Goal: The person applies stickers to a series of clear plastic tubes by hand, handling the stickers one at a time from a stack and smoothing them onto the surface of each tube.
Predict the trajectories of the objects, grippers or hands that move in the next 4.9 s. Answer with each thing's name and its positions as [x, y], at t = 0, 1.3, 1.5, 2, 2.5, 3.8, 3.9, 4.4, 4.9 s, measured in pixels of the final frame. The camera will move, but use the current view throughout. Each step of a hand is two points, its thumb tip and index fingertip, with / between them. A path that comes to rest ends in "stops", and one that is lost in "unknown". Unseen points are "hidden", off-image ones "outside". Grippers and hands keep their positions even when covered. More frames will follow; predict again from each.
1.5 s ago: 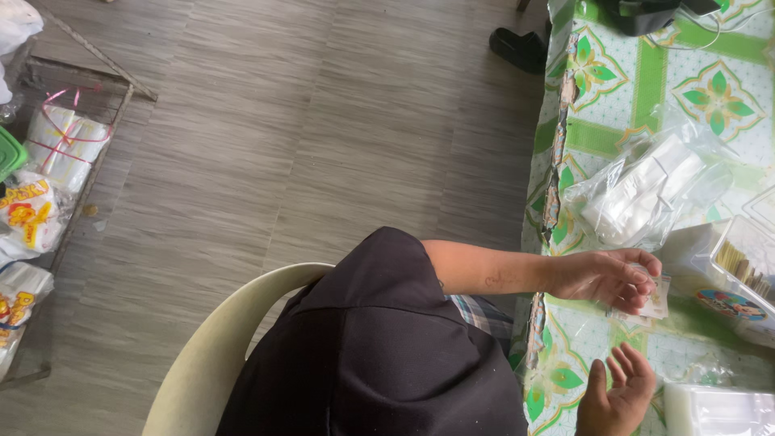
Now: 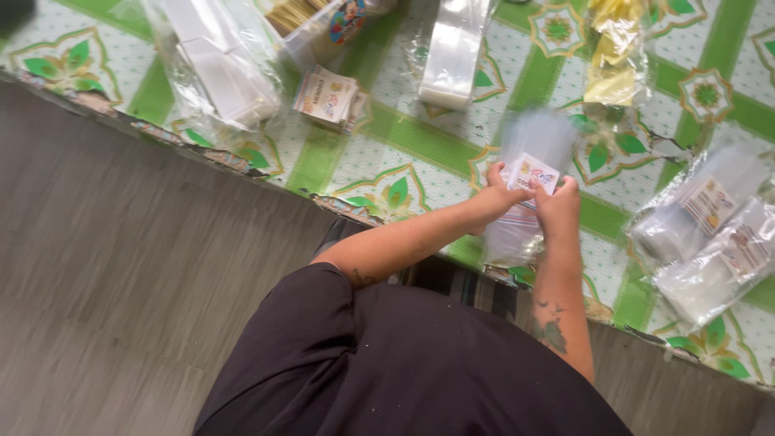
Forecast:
stack of clear bags with cookie label: [528, 188] [564, 173] [542, 186] [554, 201] [589, 207] [729, 124] [735, 125] [669, 138] [669, 138]
plastic-wrapped pack of clear bags: [458, 42] [458, 42] [458, 42] [458, 42] [458, 42] [458, 42] [458, 42] [501, 82] [544, 169]
left hand: [531, 193]/[497, 167] [533, 200]/[487, 146] [529, 192]/[504, 132] [527, 205]/[528, 172] [529, 206]/[529, 172] [550, 160]/[563, 126] [502, 171]/[487, 129] [462, 223]/[453, 189] [495, 197]/[481, 160]
right hand: [532, 182]/[562, 178] [592, 203]/[599, 188] [575, 212]/[576, 195] [560, 217]/[558, 190] [663, 272]/[753, 255] [696, 175]/[729, 170] [698, 170]/[763, 164] [484, 140]/[482, 94] [532, 245]/[542, 218]

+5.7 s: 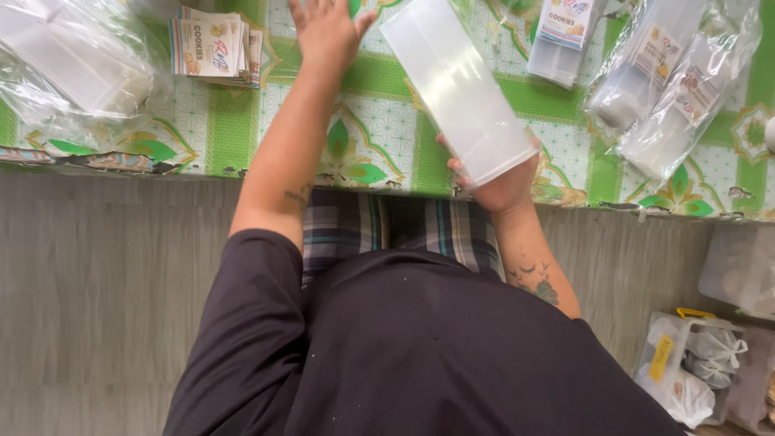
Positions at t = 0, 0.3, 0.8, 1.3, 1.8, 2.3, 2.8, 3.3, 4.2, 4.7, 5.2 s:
plastic-wrapped pack of clear bags: [458, 91] [445, 94] [407, 95] [406, 94] [398, 121] [420, 92] [416, 100] [404, 96] [410, 74] [420, 81] [408, 84]
left hand: [372, 10]/outside [369, 81]/outside [423, 80]/[418, 42] [438, 80]/[420, 30] [434, 122]/[439, 114] [469, 92]/[457, 81] [431, 110]/[435, 107] [381, 144]/[383, 139] [387, 135]/[376, 128] [377, 184]/[369, 183] [390, 211]/[381, 203]
right hand: [473, 155]/[457, 123] [520, 123]/[471, 114] [455, 134]/[465, 126] [451, 127]/[456, 123] [440, 143]/[447, 139] [465, 124]/[471, 122] [459, 142]/[460, 136] [445, 153]/[429, 145] [365, 68]/[364, 64] [383, 42]/[384, 44] [384, 43]/[385, 43]

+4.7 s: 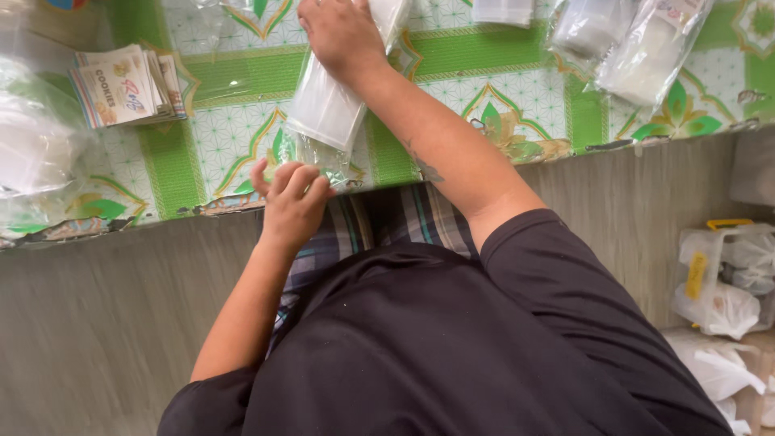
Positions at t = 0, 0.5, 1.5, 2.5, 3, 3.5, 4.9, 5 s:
plastic-wrapped pack of clear bags: [345, 67] [332, 77] [348, 78] [356, 105] [353, 104] [356, 98] [331, 86] [331, 87]
left hand: [332, 187]/[322, 189] [350, 217]/[337, 211] [367, 165]/[348, 162] [383, 180]/[377, 174] [381, 178]/[370, 161] [365, 154]/[359, 155] [330, 124]/[392, 86] [355, 129]/[399, 84]
right hand: [301, 17]/[304, 17] [296, 24]/[298, 23] [364, 185]/[377, 172] [389, 180]/[399, 174] [399, 176]/[405, 175] [419, 164]/[424, 174] [425, 146]/[430, 103] [420, 145]/[429, 105]

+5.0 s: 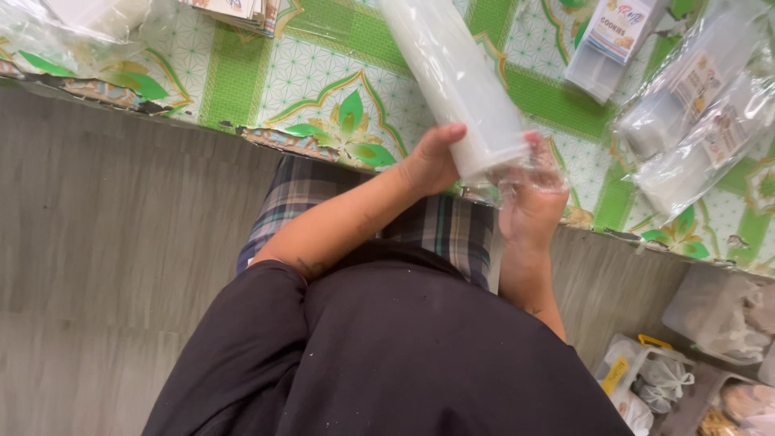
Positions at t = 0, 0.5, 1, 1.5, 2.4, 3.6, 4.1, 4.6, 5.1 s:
plastic-wrapped pack of clear bags: [454, 79] [480, 103] [478, 112] [467, 116] [463, 117] [437, 110] [434, 112] [428, 98] [417, 88]
left hand: [463, 123]/[503, 106] [487, 160]/[467, 66] [488, 172]/[456, 66] [491, 192]/[460, 81] [496, 179]/[450, 74] [475, 159]/[419, 75] [476, 163]/[418, 77] [474, 145]/[452, 88] [455, 136]/[433, 71]
right hand: [510, 162]/[529, 134] [519, 157]/[521, 143] [504, 173]/[509, 164] [504, 176]/[510, 161] [501, 169]/[542, 144] [484, 195]/[532, 128] [478, 172]/[505, 146] [469, 172]/[521, 125] [477, 172]/[502, 146]

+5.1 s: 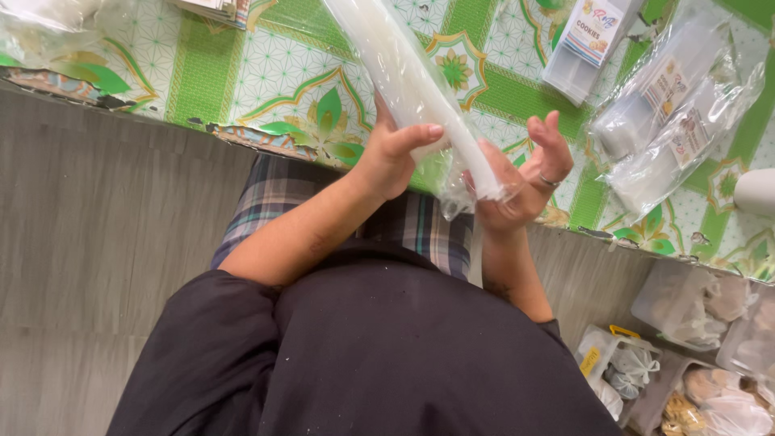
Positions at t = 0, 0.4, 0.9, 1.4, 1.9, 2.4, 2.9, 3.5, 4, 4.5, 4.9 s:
plastic-wrapped pack of clear bags: [397, 85] [401, 77] [422, 102] [413, 61] [333, 38] outside outside hidden hidden hidden hidden
stack of unlabeled clear bags: [426, 103] [422, 82] [445, 122] [484, 149] [689, 183] [472, 89] [493, 85] [475, 62] stops
left hand: [435, 134]/[413, 68] [456, 162]/[459, 112] [453, 160]/[441, 97] [420, 70]/[439, 51] [279, 90]/[299, 55] [283, 52]/[273, 23] outside [440, 58]/[429, 32] [408, 48]/[419, 24] [369, 3]/outside [487, 141]/[492, 79]
right hand: [458, 170]/[482, 145] [460, 137]/[478, 127] [477, 198]/[498, 181] [530, 236]/[551, 219] [701, 292]/[722, 269] [436, 171]/[447, 142] [446, 151]/[466, 128] [508, 99]/[538, 76] [478, 113]/[506, 80] [493, 136]/[514, 105] [499, 93]/[533, 53]

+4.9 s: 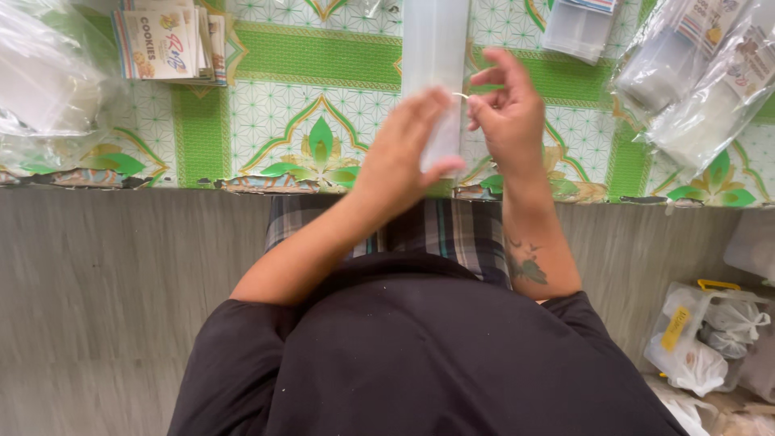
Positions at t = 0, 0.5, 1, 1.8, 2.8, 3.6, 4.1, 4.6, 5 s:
stack of unlabeled clear bags: [434, 75] [423, 86] [425, 88] [395, 93] stops
cookie label sticker: hidden hidden hidden hidden [189, 85] [330, 194] [340, 192] [345, 188] [329, 137]
left hand: [457, 163]/[442, 100] [407, 96]/[382, 60] [428, 136]/[417, 79] [329, 70]/[298, 15] [210, 98]/[197, 107] [321, 182]/[312, 150] [328, 184]/[323, 140] [341, 179]/[339, 140] [357, 172]/[348, 165]
right hand: [469, 98]/[492, 45] [433, 114]/[450, 84] [437, 106]/[450, 72] [452, 92]/[463, 65] [447, 116]/[448, 92] [369, 177]/[358, 169] [369, 181]/[366, 177] [371, 180]/[366, 174] [369, 169]/[366, 169]

